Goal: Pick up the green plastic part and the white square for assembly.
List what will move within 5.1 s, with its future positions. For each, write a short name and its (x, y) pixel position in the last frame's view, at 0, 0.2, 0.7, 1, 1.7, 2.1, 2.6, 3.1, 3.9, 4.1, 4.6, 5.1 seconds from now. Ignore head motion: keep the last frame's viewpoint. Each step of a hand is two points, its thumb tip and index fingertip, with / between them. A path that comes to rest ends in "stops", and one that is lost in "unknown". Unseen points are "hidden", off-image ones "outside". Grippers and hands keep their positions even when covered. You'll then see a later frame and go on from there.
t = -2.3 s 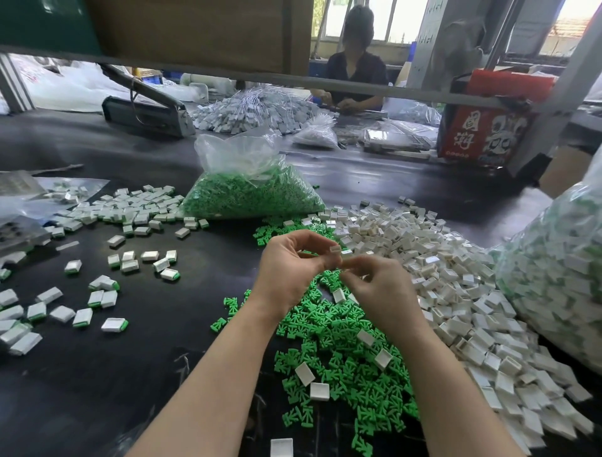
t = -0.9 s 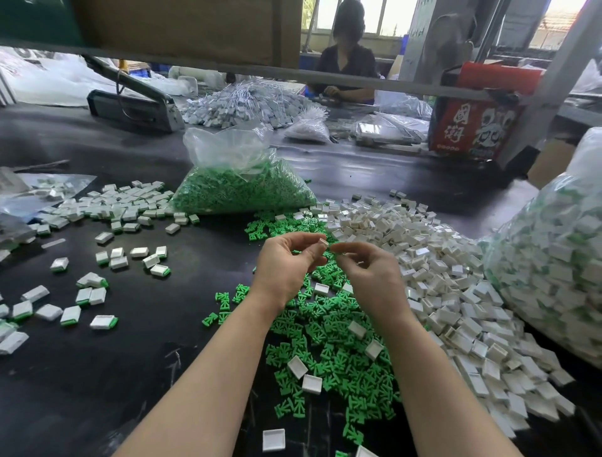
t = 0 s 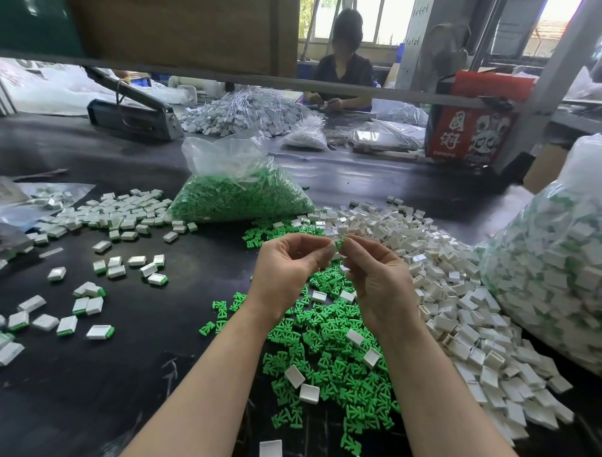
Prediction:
white square plastic shell: (333, 245) (334, 243) (328, 241) (321, 246) (323, 255) (325, 253) hidden hidden hidden hidden hidden hidden
small green plastic clip: (340, 244) (344, 241) (334, 244) (330, 247) (326, 256) (328, 254) hidden hidden hidden hidden hidden hidden
left hand: (337, 250)/(334, 244) (336, 250)/(332, 244) (329, 246)/(330, 238) (325, 246)/(327, 238) (326, 257)/(325, 247) (324, 255)/(327, 247) (323, 259)/(322, 280) (328, 264)/(323, 280) (325, 262)/(324, 278) (323, 252)/(328, 271) (325, 250)/(330, 268) (327, 254)/(324, 274)
right hand: (346, 247)/(344, 242) (349, 243)/(348, 239) (341, 247)/(338, 239) (335, 251)/(335, 247) (330, 255)/(328, 257) (333, 252)/(329, 256) (333, 253)/(334, 282) (330, 260)/(332, 283) (328, 255)/(326, 282) (328, 255)/(325, 264) (329, 252)/(328, 267) (331, 252)/(330, 268)

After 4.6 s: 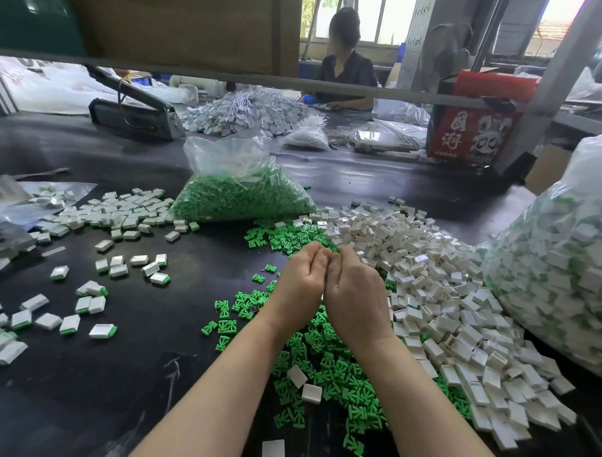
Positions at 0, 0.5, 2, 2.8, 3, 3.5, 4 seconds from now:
left hand: (328, 250)/(332, 268) (329, 254)/(327, 274) (336, 250)/(343, 267) (330, 249)/(331, 269) (326, 244)/(335, 247) (333, 247)/(341, 250) (325, 251)/(336, 251)
right hand: (332, 252)/(331, 267) (334, 252)/(333, 268) (342, 246)/(335, 273) (341, 264)/(331, 271) (353, 240)/(326, 269) (339, 240)/(307, 258) (329, 244)/(306, 255)

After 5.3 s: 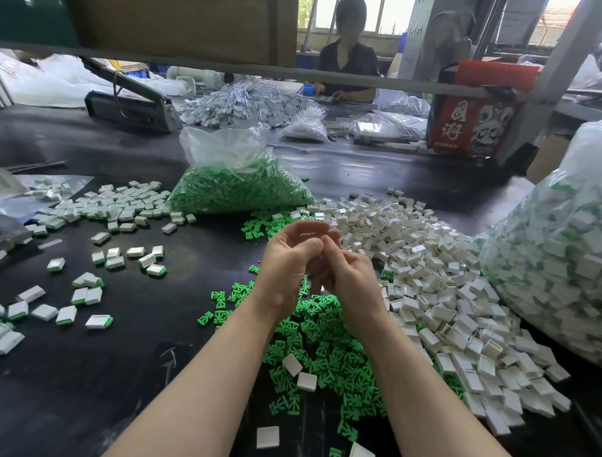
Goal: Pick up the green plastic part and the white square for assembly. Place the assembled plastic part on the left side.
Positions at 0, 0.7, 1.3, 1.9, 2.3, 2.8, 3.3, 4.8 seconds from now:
white square plastic shell: hidden hidden (320, 247) (229, 257) (178, 262) (123, 268) stops
small green plastic clip: hidden hidden (322, 237) (229, 253) (176, 262) (118, 272) stops
left hand: (322, 247)/(329, 231) (323, 245)/(333, 235) (321, 242)/(332, 227) (257, 251)/(259, 241) (162, 263)/(171, 253) (278, 245)/(284, 244) (304, 263)/(310, 264) (319, 247)/(313, 234)
right hand: (322, 238)/(311, 271) (322, 237)/(314, 269) (334, 227)/(308, 262) (354, 232)/(331, 261) (357, 250)/(357, 262) (336, 281)/(341, 279) (342, 285)/(342, 280) (331, 265)/(328, 260)

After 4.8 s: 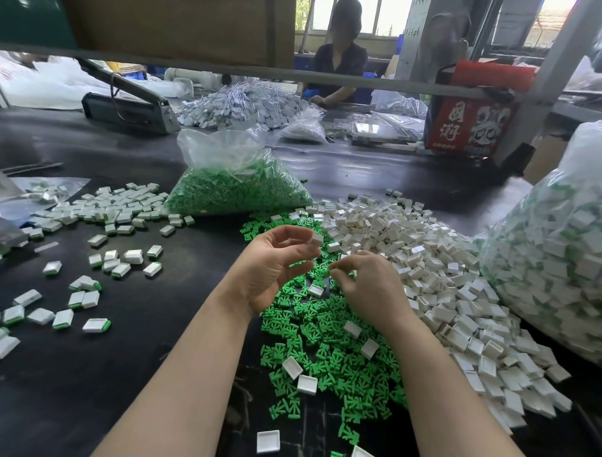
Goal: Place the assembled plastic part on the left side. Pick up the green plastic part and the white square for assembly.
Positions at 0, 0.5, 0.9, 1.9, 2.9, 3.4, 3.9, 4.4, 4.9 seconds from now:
white square plastic shell: (316, 240) (308, 237) (315, 236) (324, 233) (325, 252) hidden hidden hidden hidden
small green plastic clip: hidden (335, 245) (339, 232) (332, 234) (329, 251) hidden hidden hidden hidden
left hand: (318, 248)/(313, 235) (316, 243)/(318, 228) (317, 240)/(310, 230) (323, 237)/(323, 229) (324, 254)/(320, 266) (327, 260)/(320, 276) (330, 264)/(331, 276) (325, 254)/(332, 269) (328, 248)/(331, 266)
right hand: (331, 267)/(327, 262) (343, 248)/(334, 241) (345, 238)/(340, 234) (339, 238)/(335, 229) (333, 249)/(333, 267) (330, 252)/(335, 277) (329, 259)/(339, 279) (326, 249)/(319, 280) (340, 241)/(328, 271)

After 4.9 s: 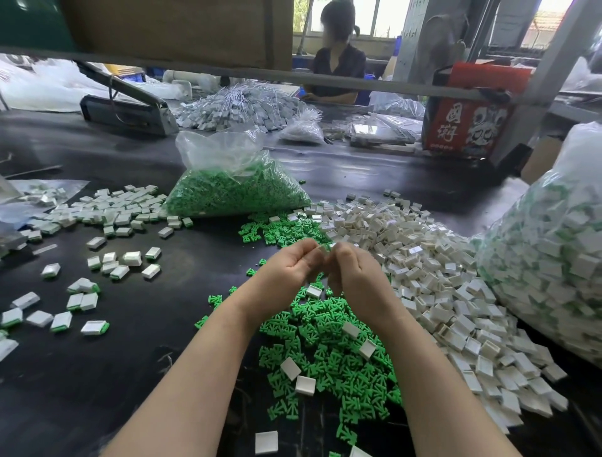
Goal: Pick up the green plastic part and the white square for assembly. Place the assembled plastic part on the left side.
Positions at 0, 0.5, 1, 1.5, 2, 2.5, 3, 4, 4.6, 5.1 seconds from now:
white square plastic shell: hidden (332, 245) hidden hidden hidden hidden (328, 245) (115, 270) stops
small green plastic clip: hidden (334, 242) hidden hidden hidden hidden (329, 236) (108, 274) stops
left hand: (326, 250)/(328, 268) (329, 245)/(341, 238) (322, 249)/(330, 252) (325, 253)/(331, 254) (321, 254)/(334, 255) (320, 252)/(331, 256) (328, 241)/(334, 245) (237, 234)/(238, 228) (319, 289)/(329, 285) (320, 290)/(321, 286)
right hand: (337, 242)/(326, 272) (337, 232)/(304, 257) (323, 241)/(302, 252) (322, 241)/(301, 256) (319, 242)/(300, 249) (318, 238)/(302, 260) (333, 238)/(305, 257) (328, 274)/(328, 261) (338, 257)/(336, 263) (340, 256)/(339, 244)

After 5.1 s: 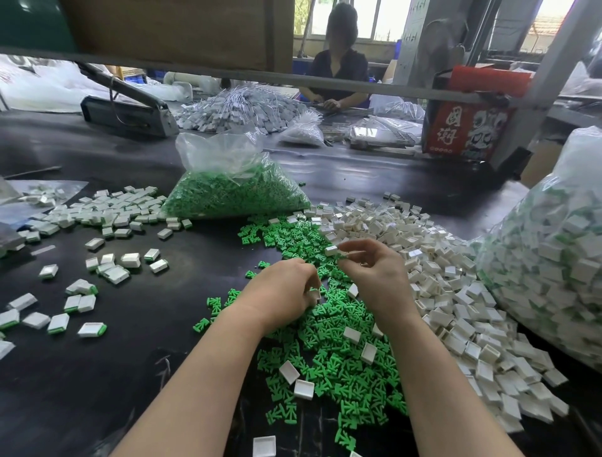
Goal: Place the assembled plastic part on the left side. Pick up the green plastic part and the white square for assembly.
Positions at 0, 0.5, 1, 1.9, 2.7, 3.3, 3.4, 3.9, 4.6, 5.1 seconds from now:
white square plastic shell: (314, 293) (320, 258) (315, 239) (324, 246) (324, 252) hidden hidden hidden hidden hidden
left hand: (320, 292)/(320, 288) (329, 263)/(325, 254) (319, 240)/(315, 232) (330, 249)/(318, 246) (323, 256)/(321, 265) (325, 259)/(316, 278) (324, 260)/(315, 278) (327, 270)/(318, 284) (325, 277)/(309, 291) (324, 276)/(310, 291)
right hand: (340, 258)/(339, 247) (335, 249)/(338, 236) (336, 246)/(338, 235) (334, 249)/(337, 241) (332, 251)/(333, 269) (329, 252)/(334, 279) (328, 254)/(336, 278) (325, 266)/(337, 287) (322, 273)/(333, 294) (320, 271)/(333, 293)

